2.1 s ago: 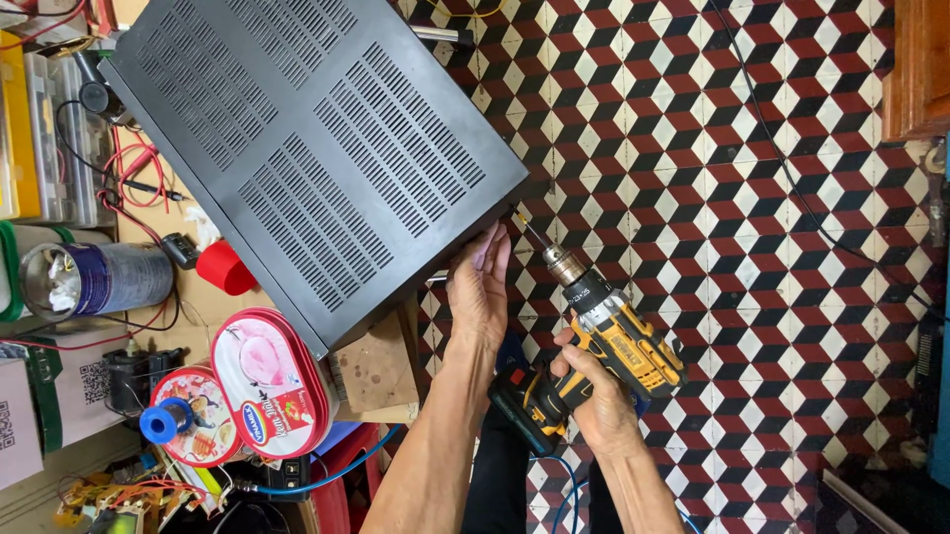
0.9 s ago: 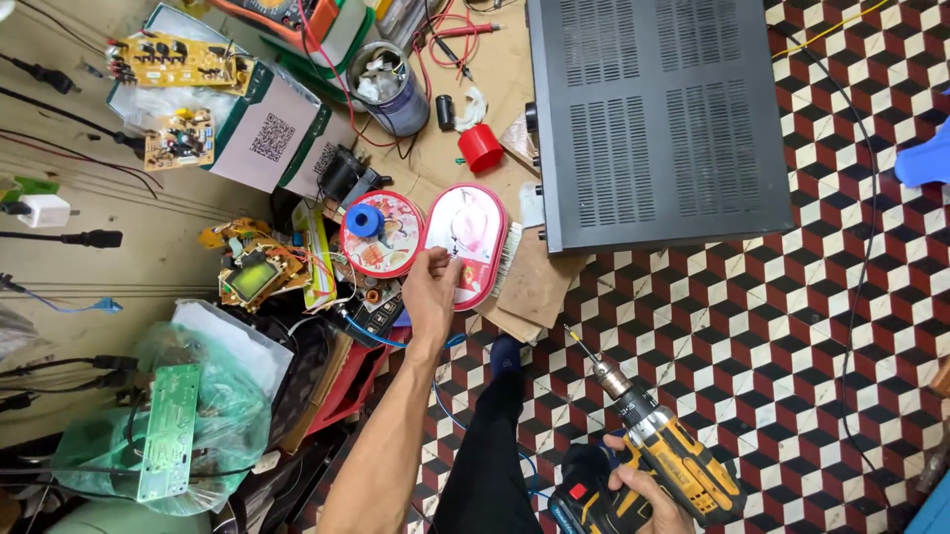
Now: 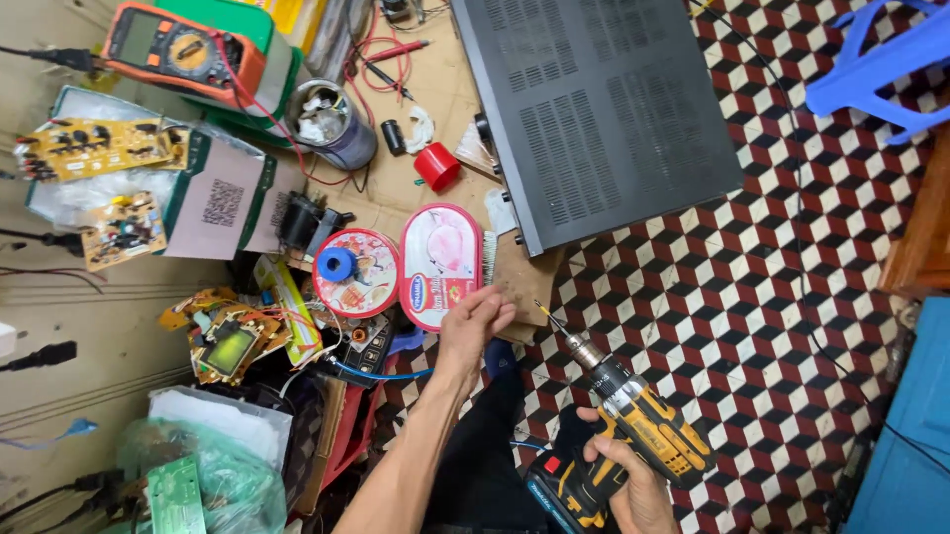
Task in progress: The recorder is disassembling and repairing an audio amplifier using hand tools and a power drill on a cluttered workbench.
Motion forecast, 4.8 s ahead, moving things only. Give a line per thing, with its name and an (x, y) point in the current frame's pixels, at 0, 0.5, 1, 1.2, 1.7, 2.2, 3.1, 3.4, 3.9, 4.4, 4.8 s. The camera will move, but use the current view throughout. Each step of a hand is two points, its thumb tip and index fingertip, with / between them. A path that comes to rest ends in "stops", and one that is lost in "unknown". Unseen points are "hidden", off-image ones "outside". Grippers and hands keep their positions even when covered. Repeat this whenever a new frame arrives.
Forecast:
yellow and black cordless drill: (647, 421) (707, 437) (691, 398) (681, 379) (659, 356) (633, 339) (614, 340) (612, 339) (607, 339) (604, 345) (601, 345)
left hand: (493, 296)/(496, 289) (601, 288)/(605, 293) (614, 268)/(617, 273) (596, 259)/(601, 261) (564, 247)/(567, 250) (541, 235)/(542, 237) (531, 232)/(534, 230) (529, 232)/(531, 230) (529, 236)/(529, 233) (534, 250)/(532, 241) (534, 250)/(531, 242)
right hand: (602, 442)/(607, 404) (656, 448)/(653, 415) (653, 404)/(650, 376) (648, 385)/(644, 359) (627, 364)/(621, 345) (601, 348)/(596, 325) (580, 343)/(577, 320) (579, 343)/(575, 320) (571, 343)/(568, 321) stops

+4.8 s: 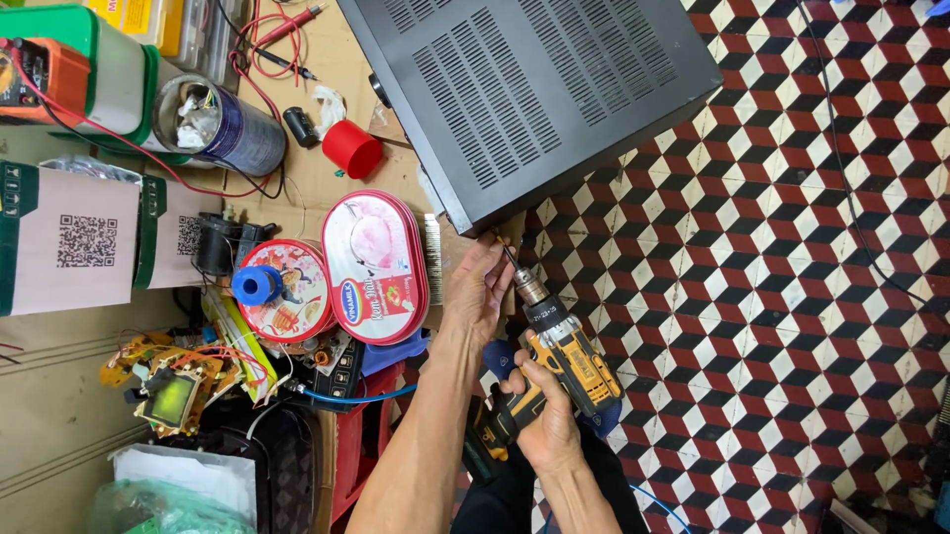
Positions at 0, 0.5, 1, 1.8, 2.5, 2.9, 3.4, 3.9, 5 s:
yellow and black cordless drill: (570, 357) (568, 359) (570, 362) (573, 357) (687, 424) (728, 414) (846, 278) outside outside
left hand: (495, 248)/(494, 237) (499, 248)/(498, 237) (502, 250)/(501, 240) (502, 246)/(502, 238) (416, 283)/(408, 275) (406, 277)/(400, 282) (405, 249)/(404, 251) (394, 213)/(404, 217) outside
right hand: (527, 364)/(531, 334) (527, 363)/(531, 335) (530, 366)/(534, 337) (533, 361)/(539, 331) (639, 441)/(647, 398) (686, 435)/(692, 392) unknown

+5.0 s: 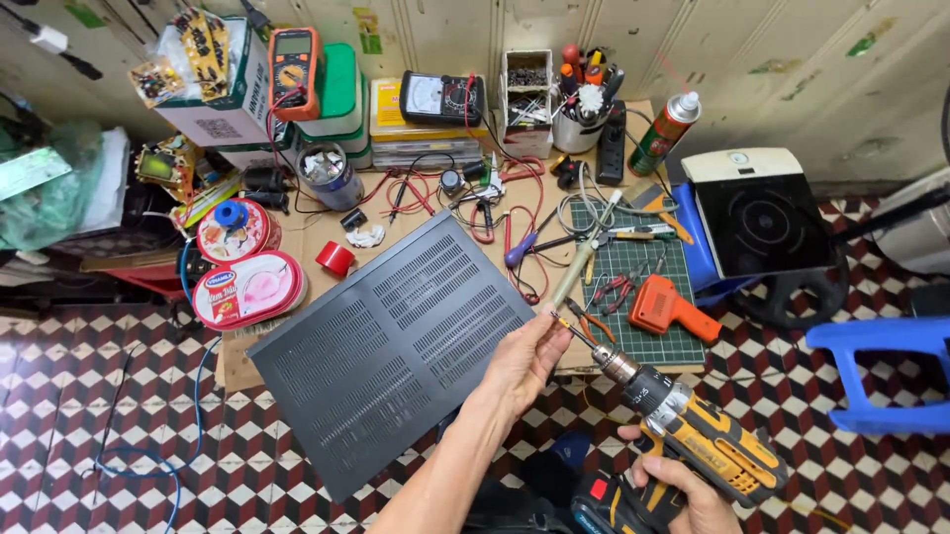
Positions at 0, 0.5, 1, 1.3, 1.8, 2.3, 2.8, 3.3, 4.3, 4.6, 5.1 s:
yellow and black cordless drill: (701, 430) (749, 346) (748, 303) (771, 272) (744, 228) (677, 247) (651, 254) (645, 257) stops
left hand: (546, 311)/(555, 319) (573, 270)/(580, 282) (581, 248)/(591, 261) (602, 236)/(608, 248) (598, 255)/(602, 261) (568, 310)/(569, 309) (562, 324)/(557, 320) (560, 323)/(549, 322) (558, 329)/(547, 327) stops
right hand: (649, 462)/(651, 418) (707, 384)/(694, 354) (716, 337)/(701, 310) (744, 311)/(723, 292) (744, 264)/(719, 257) (679, 274)/(672, 285) (658, 278)/(650, 287) (652, 280)/(646, 291) stops

